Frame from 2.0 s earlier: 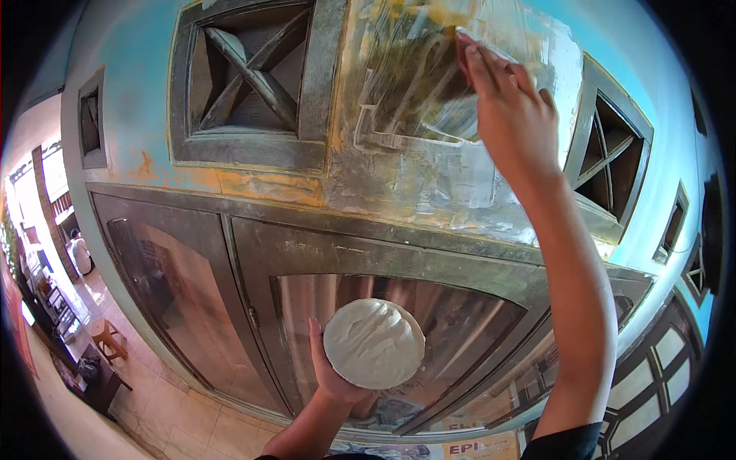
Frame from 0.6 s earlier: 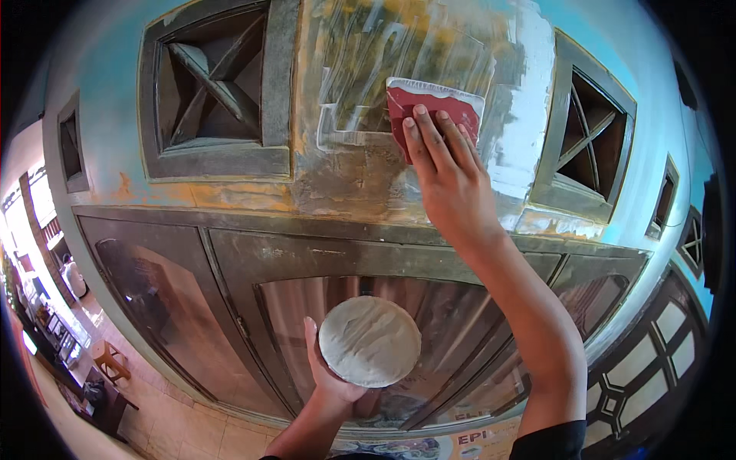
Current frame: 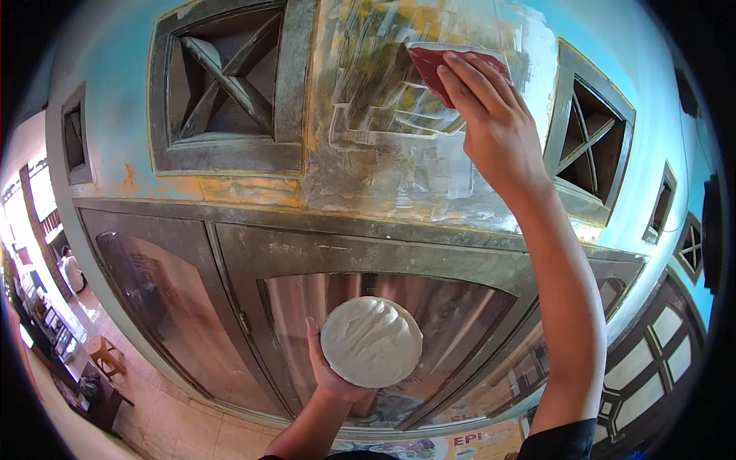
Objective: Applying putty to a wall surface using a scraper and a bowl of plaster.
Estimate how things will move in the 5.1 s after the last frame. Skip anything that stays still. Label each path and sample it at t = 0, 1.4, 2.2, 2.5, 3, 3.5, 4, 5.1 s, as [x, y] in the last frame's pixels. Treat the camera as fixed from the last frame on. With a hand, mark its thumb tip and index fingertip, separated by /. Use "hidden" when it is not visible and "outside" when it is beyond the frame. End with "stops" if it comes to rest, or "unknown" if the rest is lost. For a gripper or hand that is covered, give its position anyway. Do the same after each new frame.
red plastic putty scraper: [458, 74] [459, 83] [391, 129] [411, 125] [444, 142] [468, 155] [481, 168] [484, 209]
right hand: [466, 106]/[444, 73] [454, 123]/[441, 85] [420, 164]/[386, 149] [448, 159]/[409, 143] [473, 179]/[441, 156] [492, 191]/[464, 170] [503, 202]/[477, 182] [485, 237]/[477, 210]

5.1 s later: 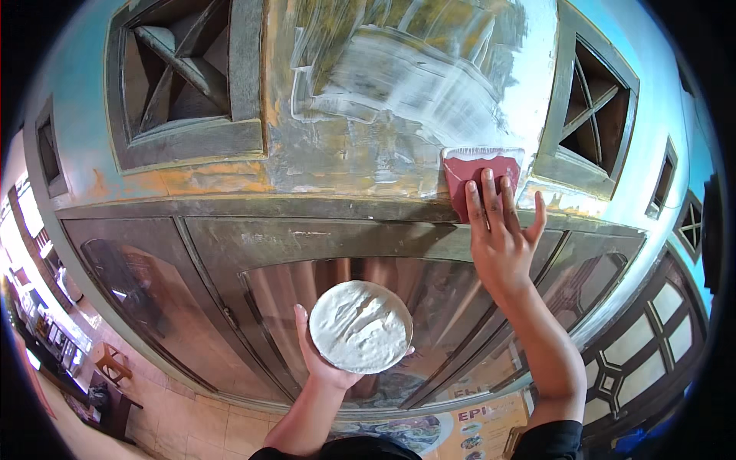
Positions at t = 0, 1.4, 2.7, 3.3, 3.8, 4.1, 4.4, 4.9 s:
red plastic putty scraper: [481, 181] [501, 184] outside [506, 16] [507, 34] [505, 55] [506, 84] [566, 43]
round bowl of white plaster: [361, 327] [352, 327] [333, 323] [340, 323] [340, 323] [347, 321] stops
left hand: [298, 309]/[355, 290] [288, 311]/[343, 293] [270, 314]/[318, 291] [280, 312]/[330, 293] [278, 312]/[326, 292] [285, 309]/[334, 289] stops
right hand: [483, 213]/[473, 182] [526, 223]/[531, 186] [533, 36]/outside [521, 59]/[498, 15] [516, 82]/[495, 32] [519, 102]/[496, 53] [523, 132]/[500, 81] [588, 83]/[585, 54]

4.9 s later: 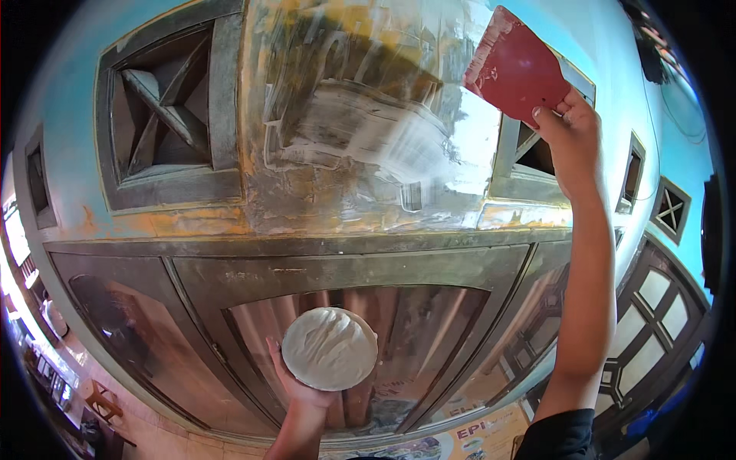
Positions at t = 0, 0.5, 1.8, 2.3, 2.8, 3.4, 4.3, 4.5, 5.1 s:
red plastic putty scraper: [515, 69] [481, 8] [366, 334] [402, 337] [427, 331] [422, 330] [449, 271] [479, 220] [470, 87]
round bowl of white plaster: [330, 348] [324, 348] [338, 351] [377, 341] [403, 339] [400, 334] [399, 333] [399, 334] [389, 342]
left hand: [267, 341]/[312, 318] [261, 344]/[305, 320] [272, 335]/[328, 307] [310, 324]/[373, 297] [337, 325]/[395, 299] [338, 319]/[394, 296] [332, 320]/[389, 296] [334, 322]/[387, 298] [321, 333]/[378, 305]
right hand: [537, 104]/[534, 75] [513, 47]/[495, 1] [408, 362]/[376, 341] [436, 359]/[410, 342] [459, 351]/[439, 333] [454, 347]/[433, 329] [483, 286]/[473, 267] [511, 251]/[504, 222] [484, 118]/[467, 91]

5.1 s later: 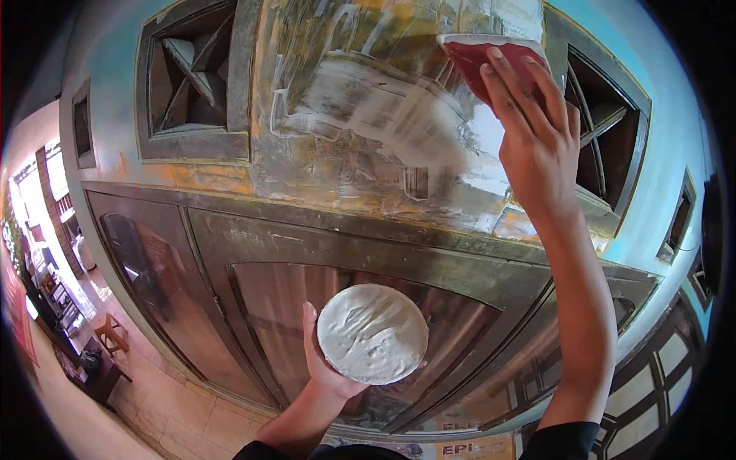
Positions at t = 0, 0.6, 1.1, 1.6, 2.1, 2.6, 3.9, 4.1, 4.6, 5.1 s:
red plastic putty scraper: [495, 69] [496, 96] [504, 89] [499, 96] [502, 113] [495, 133] [501, 69] [495, 69] [489, 60] [498, 55]
left hand: [306, 308]/[372, 294] [300, 308]/[364, 294] [302, 308]/[364, 293] [299, 309]/[359, 294] [302, 308]/[364, 295] [301, 312]/[363, 296] [299, 311]/[358, 295] stops
right hand: [511, 107]/[489, 71] [496, 138]/[479, 97] [498, 136]/[487, 87] [496, 141]/[483, 91] [501, 154]/[485, 104] [490, 172]/[478, 126] [499, 116]/[483, 66] [490, 114]/[471, 70] [490, 103]/[470, 58] [497, 96]/[479, 50]

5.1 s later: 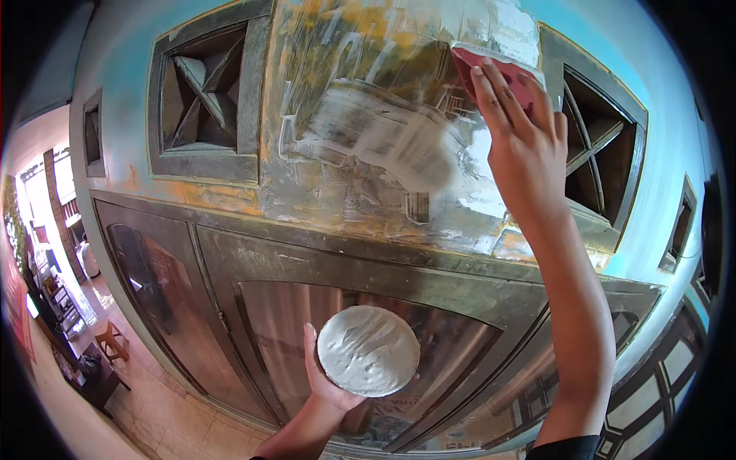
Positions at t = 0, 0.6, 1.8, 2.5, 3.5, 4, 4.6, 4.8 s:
red plastic putty scraper: [496, 79] [493, 75] [480, 101] [479, 86] [479, 124] [478, 126] [504, 165] [365, 306]
round bowl of white plaster: [368, 351] [368, 353] hidden [347, 354] [341, 351] [341, 354] [337, 343] [337, 346]
right hand: [496, 120]/[478, 75] [491, 118]/[472, 76] [479, 151]/[459, 105] [485, 128]/[464, 84] [480, 168]/[463, 120] [474, 174]/[459, 124] [516, 229]/[524, 174] [401, 361]/[374, 321]

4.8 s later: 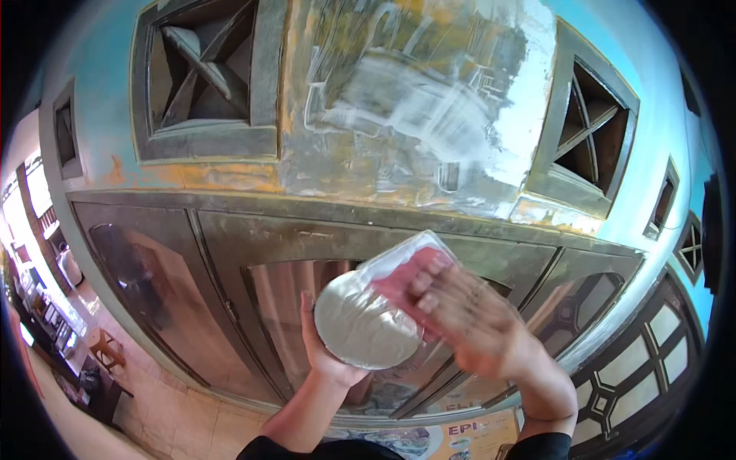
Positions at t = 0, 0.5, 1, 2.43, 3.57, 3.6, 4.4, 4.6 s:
red plastic putty scraper: [412, 276] [385, 335] [379, 337] [385, 316] [415, 244] [422, 231] [330, 148] [324, 137]
right hand: [448, 325]/[428, 290] [411, 376]/[379, 350] [405, 375]/[372, 350] [429, 346]/[397, 320] [439, 271]/[434, 235] [448, 261]/[448, 223] [368, 187]/[335, 179] [358, 174]/[326, 168]

